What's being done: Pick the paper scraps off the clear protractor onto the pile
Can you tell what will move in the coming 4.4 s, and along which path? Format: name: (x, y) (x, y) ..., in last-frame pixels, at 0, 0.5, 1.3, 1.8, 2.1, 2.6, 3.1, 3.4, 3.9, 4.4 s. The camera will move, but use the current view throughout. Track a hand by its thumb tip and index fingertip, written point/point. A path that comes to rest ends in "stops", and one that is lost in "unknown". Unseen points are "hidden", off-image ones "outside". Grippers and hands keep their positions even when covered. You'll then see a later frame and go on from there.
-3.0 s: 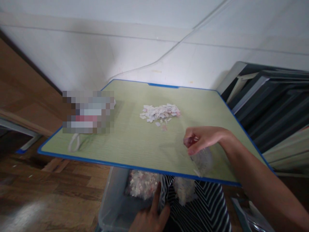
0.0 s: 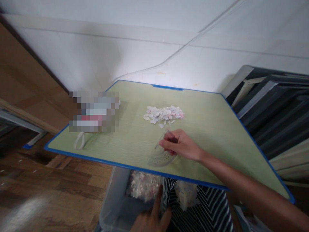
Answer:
clear plastic protractor: (162, 153) (178, 127) (162, 148) (163, 141) (160, 156) (158, 157) (181, 124) (177, 126) (178, 125) (173, 131)
pink paper scrap: hidden hidden (153, 154) (153, 153) (149, 171) hidden hidden hidden hidden hidden
right hand: (157, 143)/(167, 150) (177, 119)/(185, 127) (159, 139)/(168, 147) (162, 131)/(170, 139) (154, 147)/(165, 154) (153, 147)/(163, 153) (180, 115)/(185, 123) (176, 117)/(182, 125) (179, 115)/(183, 123) (172, 122)/(178, 130)

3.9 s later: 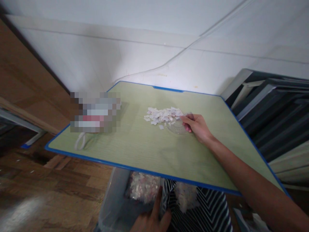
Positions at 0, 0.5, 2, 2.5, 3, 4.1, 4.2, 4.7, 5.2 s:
clear plastic protractor: (179, 126) (174, 133) (159, 167) (162, 169) (159, 177) (176, 128) (176, 128) (181, 135) (184, 137)
white paper scrap: (161, 127) (161, 127) (161, 127) (161, 127) (161, 127) (161, 127) (161, 127) (168, 142) (171, 143)
right hand: (179, 116)/(183, 124) (173, 123)/(179, 132) (150, 161)/(164, 165) (158, 159)/(172, 165) (159, 177)/(170, 185) (177, 119)/(181, 127) (176, 119)/(181, 127) (176, 126)/(182, 129) (179, 129)/(186, 132)

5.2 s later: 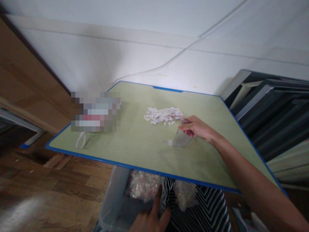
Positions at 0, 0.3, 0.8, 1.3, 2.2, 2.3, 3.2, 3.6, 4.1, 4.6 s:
clear plastic protractor: (183, 136) (182, 134) (192, 159) (190, 146) (179, 147) (176, 150) (171, 139) (168, 134) (165, 131) (156, 144)
white paper scrap: (170, 142) (170, 142) (187, 175) hidden hidden hidden hidden hidden hidden hidden
right hand: (178, 128)/(186, 131) (178, 125)/(185, 129) (181, 151)/(192, 151) (180, 136)/(192, 140) (173, 140)/(181, 142) (170, 143)/(178, 145) (167, 130)/(174, 136) (166, 125)/(174, 133) (165, 123)/(169, 132) (157, 147)/(156, 148)

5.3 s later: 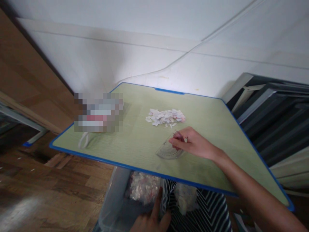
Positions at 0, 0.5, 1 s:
clear plastic protractor: (170, 148) (160, 160) (174, 151)
right hand: (168, 140)/(177, 151) (159, 152)/(168, 161) (172, 143)/(180, 151)

